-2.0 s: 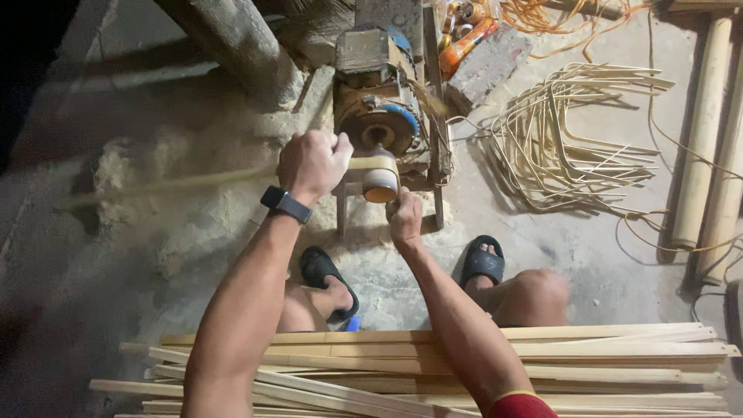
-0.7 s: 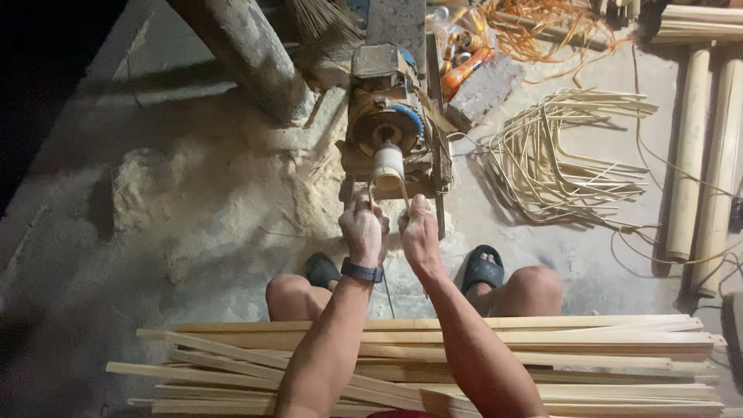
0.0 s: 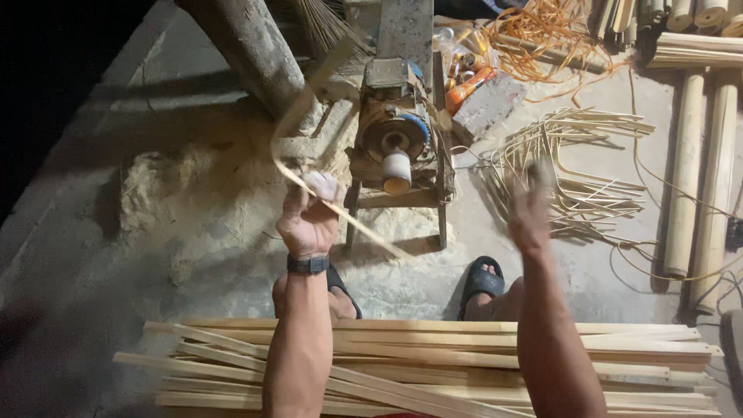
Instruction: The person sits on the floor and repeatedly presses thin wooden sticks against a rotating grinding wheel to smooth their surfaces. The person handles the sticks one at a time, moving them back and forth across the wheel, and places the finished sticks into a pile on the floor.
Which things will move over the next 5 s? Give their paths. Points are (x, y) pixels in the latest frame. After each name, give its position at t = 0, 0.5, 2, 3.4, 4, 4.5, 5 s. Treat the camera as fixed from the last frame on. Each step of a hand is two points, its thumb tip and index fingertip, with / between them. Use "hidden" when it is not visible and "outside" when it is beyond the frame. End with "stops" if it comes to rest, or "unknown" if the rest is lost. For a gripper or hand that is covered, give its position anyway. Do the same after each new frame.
thin bamboo strip: (300, 182) (387, 170) (353, 167) (438, 229) hidden hidden hidden
thin bamboo strip: hidden hidden hidden hidden (411, 305) (340, 173) (296, 146)
left hand: (298, 189)/(313, 187) (340, 138)/(327, 147) (358, 139)/(350, 154) (415, 203)/(414, 219) (411, 307)/(408, 313) (360, 152)/(339, 169) (336, 125)/(324, 140)
right hand: (508, 172)/(526, 156) (451, 174)/(456, 189) (411, 189)/(392, 192) (460, 211)/(469, 209) (517, 221)/(519, 214) (480, 166)/(484, 185) (429, 149)/(442, 177)

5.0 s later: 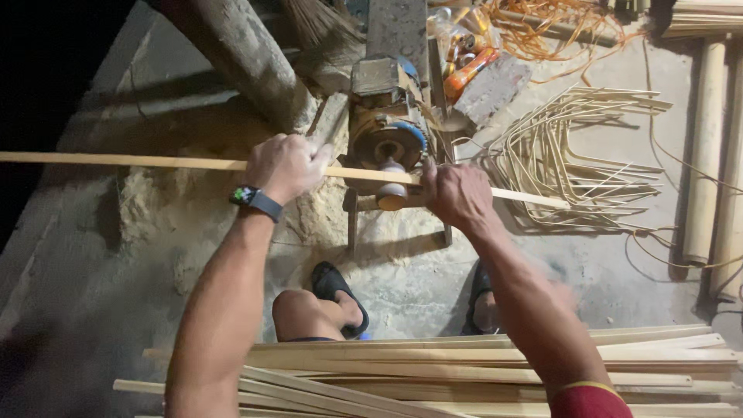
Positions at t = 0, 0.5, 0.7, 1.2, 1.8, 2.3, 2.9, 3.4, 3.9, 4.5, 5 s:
thin bamboo strip: (284, 167) (272, 174) (256, 178) (261, 189) (352, 231) (373, 263) (261, 162) (345, 170) (338, 173) (332, 174) (338, 186)
left hand: (326, 142)/(315, 158) (329, 150)/(320, 163) (338, 153)/(329, 166) (348, 157)/(337, 172) (362, 187)/(364, 206) (369, 222)/(374, 224) (188, 199)/(224, 204) (339, 142)/(322, 160) (324, 148)/(317, 162) (343, 146)/(337, 159) (350, 161)/(343, 185)
right hand: (427, 163)/(443, 190) (428, 169)/(430, 199) (430, 178)/(420, 199) (400, 197)/(382, 193) (415, 188)/(391, 204) (435, 199)/(415, 228) (458, 216)/(466, 219) (454, 164)/(470, 190) (441, 177)/(445, 199) (414, 206)/(401, 219) (404, 206)/(389, 215)

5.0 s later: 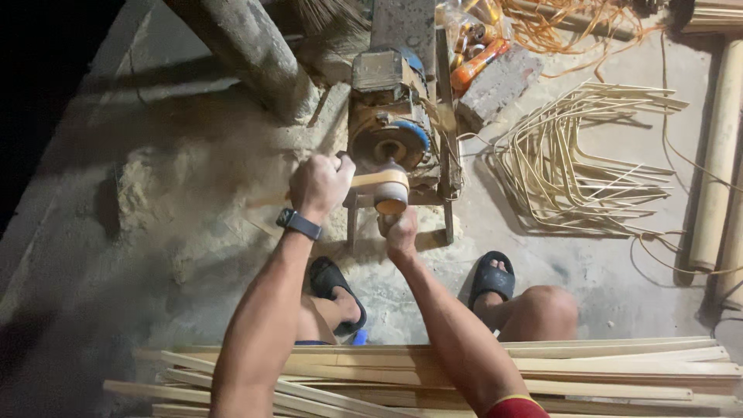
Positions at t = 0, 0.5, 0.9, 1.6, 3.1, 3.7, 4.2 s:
thin bamboo strip: (337, 183) (350, 204) (366, 229) (512, 175) hidden hidden hidden
thin bamboo strip: hidden hidden hidden hidden (299, 162) (282, 166) (251, 163)
left hand: (348, 159)/(341, 182) (358, 184)/(363, 203) (357, 210)/(370, 231) (422, 326)/(405, 313) (316, 142)/(303, 155) (317, 140)/(305, 156) (324, 143)/(318, 155)
right hand: (402, 205)/(387, 213) (409, 203)/(395, 211) (417, 222)/(404, 251) (577, 207)/(601, 213) (438, 159)/(446, 180) (432, 170)/(443, 200) (434, 179)/(428, 198)

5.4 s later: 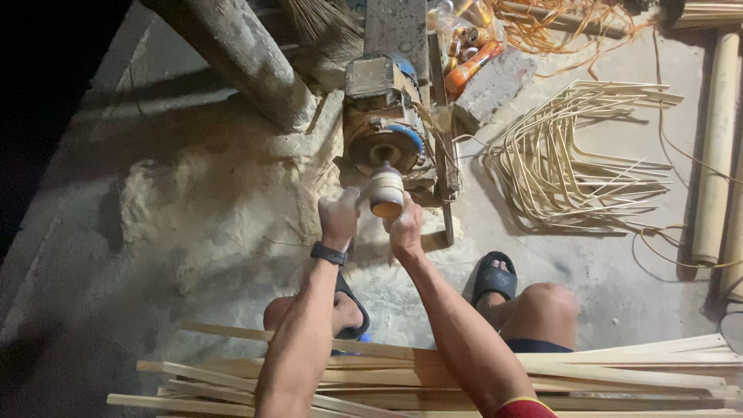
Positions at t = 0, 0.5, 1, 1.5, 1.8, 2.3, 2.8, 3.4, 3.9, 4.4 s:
thin bamboo strip: (342, 226) (378, 257) (260, 205) (356, 173) (343, 175) (329, 174) (324, 181) (341, 197) (364, 227) (369, 193)
left hand: (354, 191)/(355, 200) (369, 224)/(380, 234) (257, 214)/(289, 220) (344, 161)/(324, 161) (329, 150)/(314, 174) (331, 148)/(322, 162) (341, 154)/(336, 165) (351, 172)/(349, 192) (355, 205)/(369, 221) (289, 207)/(307, 207)
right hand: (407, 196)/(388, 202) (417, 210)/(405, 238) (479, 206)/(470, 182) (444, 192)/(453, 198) (432, 170)/(440, 191) (432, 182)/(429, 200) (402, 205)/(385, 211) (398, 205)/(379, 208) (419, 214)/(407, 241) (512, 185)/(502, 219)

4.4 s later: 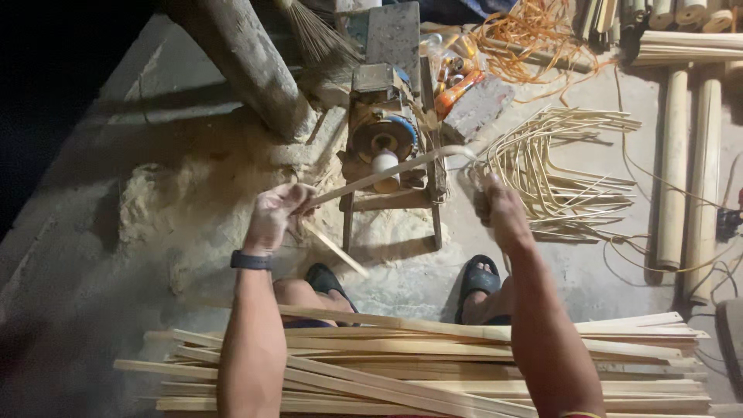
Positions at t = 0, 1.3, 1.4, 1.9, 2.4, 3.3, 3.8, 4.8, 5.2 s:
thin bamboo strip: (371, 179) (588, 179) (635, 155) hidden hidden hidden hidden hidden hidden
thin bamboo strip: (430, 327) (430, 327) (442, 337) (424, 323) (349, 197) (279, 152) (273, 173) (357, 218) (282, 188)
left hand: (301, 186)/(315, 190) (388, 304)/(389, 289) (386, 332)/(385, 315) (380, 314)/(380, 316) (353, 184)/(344, 192) (330, 131)/(321, 142) (348, 141)/(339, 155) (355, 180)/(366, 199) (251, 158)/(274, 181)
right hand: (498, 176)/(489, 206) (703, 200)/(725, 213) outside (513, 242)/(510, 241) (487, 183)/(491, 199) (431, 166)/(426, 187) (400, 196)/(391, 207) (422, 204)/(407, 230) (474, 169)/(487, 144)

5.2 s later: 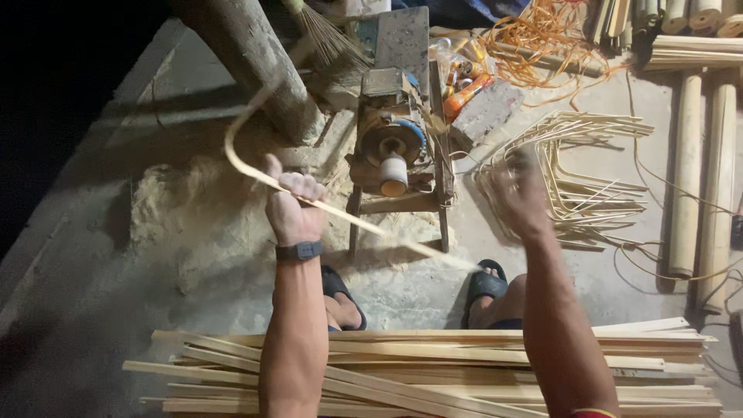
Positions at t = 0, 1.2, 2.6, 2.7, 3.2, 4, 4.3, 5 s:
thin bamboo strip: (290, 193) (341, 163) (361, 204) (363, 212) (399, 214) hidden hidden hidden
thin bamboo strip: hidden hidden hidden hidden hidden (398, 324) (407, 307) (331, 166)
left hand: (260, 163)/(283, 186) (333, 142)/(326, 154) (368, 186)/(371, 206) (369, 193)/(374, 208) (394, 196)/(402, 214) (393, 331)/(392, 327) (389, 312)/(390, 304) (353, 141)/(332, 157)
right hand: (480, 174)/(493, 150) (432, 164)/(440, 189) (409, 203)/(392, 206) (407, 205)/(400, 221) (474, 198)/(459, 202) (513, 256)/(511, 246) (485, 312)/(484, 308) (468, 155)/(472, 175)

